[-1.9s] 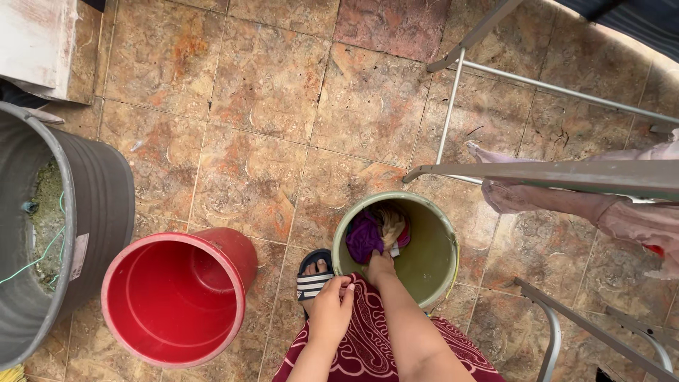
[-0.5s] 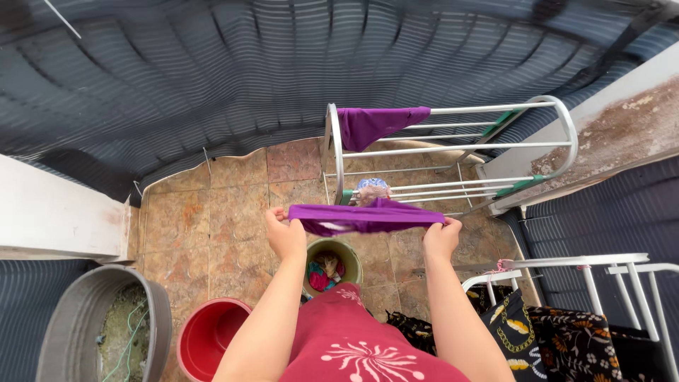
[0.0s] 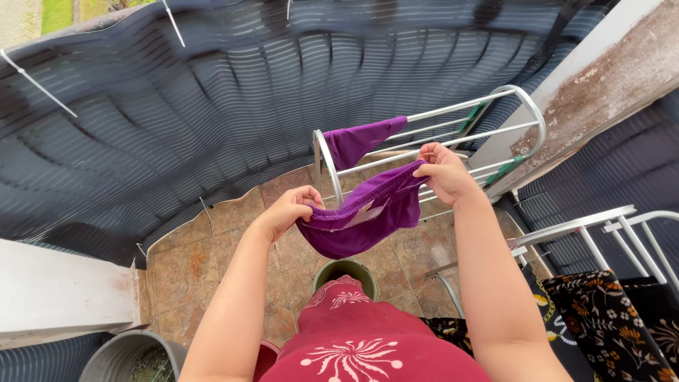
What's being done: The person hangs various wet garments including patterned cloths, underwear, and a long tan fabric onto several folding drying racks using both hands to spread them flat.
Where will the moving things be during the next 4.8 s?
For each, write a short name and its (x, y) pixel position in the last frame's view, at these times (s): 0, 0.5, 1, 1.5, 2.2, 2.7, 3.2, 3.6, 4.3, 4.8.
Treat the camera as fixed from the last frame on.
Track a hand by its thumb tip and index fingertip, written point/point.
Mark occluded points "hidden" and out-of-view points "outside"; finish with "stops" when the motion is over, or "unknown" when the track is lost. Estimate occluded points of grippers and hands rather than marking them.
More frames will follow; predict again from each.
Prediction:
purple underwear: (363, 212) (350, 160) (329, 141) (349, 110) (367, 78) (350, 104) (390, 108) (390, 102) (398, 122) (398, 127)
left hand: (311, 209)/(321, 202) (269, 133)/(272, 132) (244, 117)/(244, 117) (264, 98)/(259, 98) (347, 25)/(363, 28) (317, 22)/(339, 19) (334, 77)/(340, 75) (345, 72)/(349, 71) (373, 141)/(371, 113) (377, 143)/(374, 111)
right hand: (417, 170)/(420, 152) (429, 153)/(425, 161) (409, 122)/(407, 104) (433, 60)/(432, 51) (375, 147)/(379, 121) (405, 139)/(402, 137) (467, 80)/(465, 73) (455, 91)/(452, 88) (442, 111)/(440, 97) (438, 119)/(438, 103)

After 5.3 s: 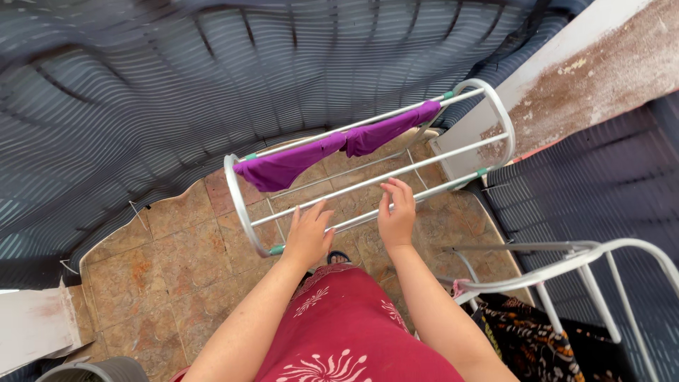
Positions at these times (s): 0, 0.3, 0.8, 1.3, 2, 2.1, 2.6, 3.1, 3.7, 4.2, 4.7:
tan underwear: hidden hidden (300, 284) (300, 284) (283, 302) (296, 320) (332, 262) (306, 246) (338, 250) (338, 254) (300, 207)
left hand: (331, 232)/(330, 215) (310, 317)/(309, 307) (287, 362)/(283, 360) (285, 332)/(283, 330) (279, 337)/(265, 318) (280, 335)/(276, 324) (220, 303)/(221, 297) (179, 249)/(180, 246) (283, 298)/(266, 260) (336, 252)/(343, 241) (221, 201)/(239, 191)
right hand: (386, 195)/(385, 187) (343, 286)/(339, 281) (323, 336)/(323, 331) (301, 312)/(294, 306) (288, 326)/(283, 318) (295, 346)/(283, 339) (414, 259)/(414, 250) (399, 224)/(401, 218) (390, 248)/(387, 238) (369, 278)/(368, 256) (379, 220)/(378, 213)

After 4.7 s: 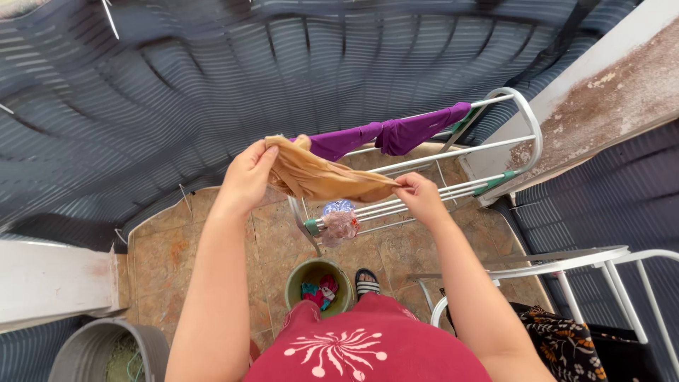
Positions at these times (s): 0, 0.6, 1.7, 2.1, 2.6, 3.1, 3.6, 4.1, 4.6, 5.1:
tan underwear: (327, 177) (345, 153) (330, 181) (331, 198) (312, 211) stops
bright red-pink underwear: (314, 299) (314, 299) (314, 299) (314, 299) (314, 299) (314, 299) (298, 307) (288, 292) (349, 292) (367, 226)
left hand: (275, 146)/(288, 142) (252, 142)/(266, 138) (303, 212)/(288, 179) (301, 223)/(287, 194) (263, 306)/(256, 305) (272, 336)/(268, 334) (283, 323)/(281, 322) (288, 332)/(279, 319) (352, 327)/(337, 318) (320, 245)/(295, 252)
right hand: (394, 191)/(393, 185) (421, 128)/(420, 120) (370, 177)/(366, 163) (374, 197)/(370, 175) (348, 305)/(346, 298) (320, 324)/(316, 321) (307, 319)/(304, 316) (306, 315)/(302, 312) (378, 287)/(378, 277) (449, 212)/(456, 204)

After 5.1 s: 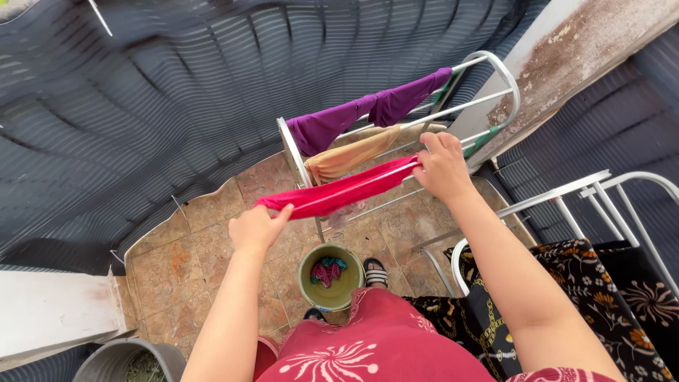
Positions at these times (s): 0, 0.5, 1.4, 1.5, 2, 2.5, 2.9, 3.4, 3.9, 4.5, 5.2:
bright red-pink underwear: (339, 193) (305, 155) (325, 141) (323, 142) (283, 137) (277, 124) (341, 143) (414, 132) (404, 121) (416, 124) (416, 127)
left hand: (294, 214)/(271, 224) (223, 148)/(210, 170) (238, 136)/(243, 139) (228, 145)/(231, 152) (226, 69)/(234, 78) (243, 67)/(253, 68) (280, 111)/(291, 110) (347, 132)/(353, 133) (342, 132)/(332, 116) (379, 188)/(369, 154) (283, 311)/(280, 310)
right hand: (415, 171)/(421, 162) (385, 126)/(394, 121) (417, 118)/(420, 113) (424, 115)/(428, 111) (384, 193)/(378, 189) (327, 158)/(331, 143) (404, 176)/(408, 166) (470, 141)/(472, 135) (443, 122)/(453, 108) (432, 143)/(439, 125) (360, 273)/(357, 276)

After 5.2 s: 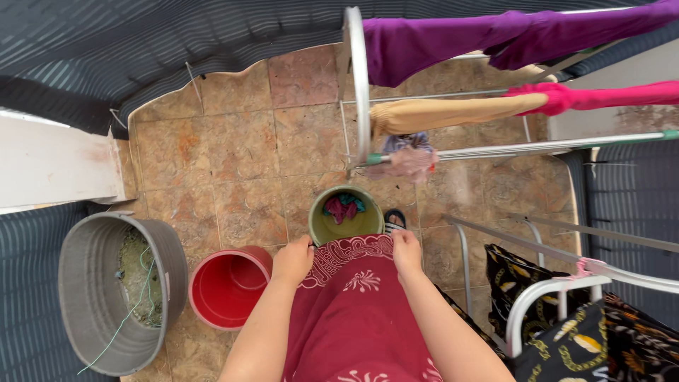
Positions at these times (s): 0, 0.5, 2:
magenta underwear with pink waistband: (339, 209) (339, 209) (374, 170)
left hand: (312, 247)/(309, 244) (298, 236)/(295, 233) (275, 187)/(268, 186)
right hand: (402, 230)/(398, 232) (324, 234)/(325, 230) (472, 162)/(481, 160)

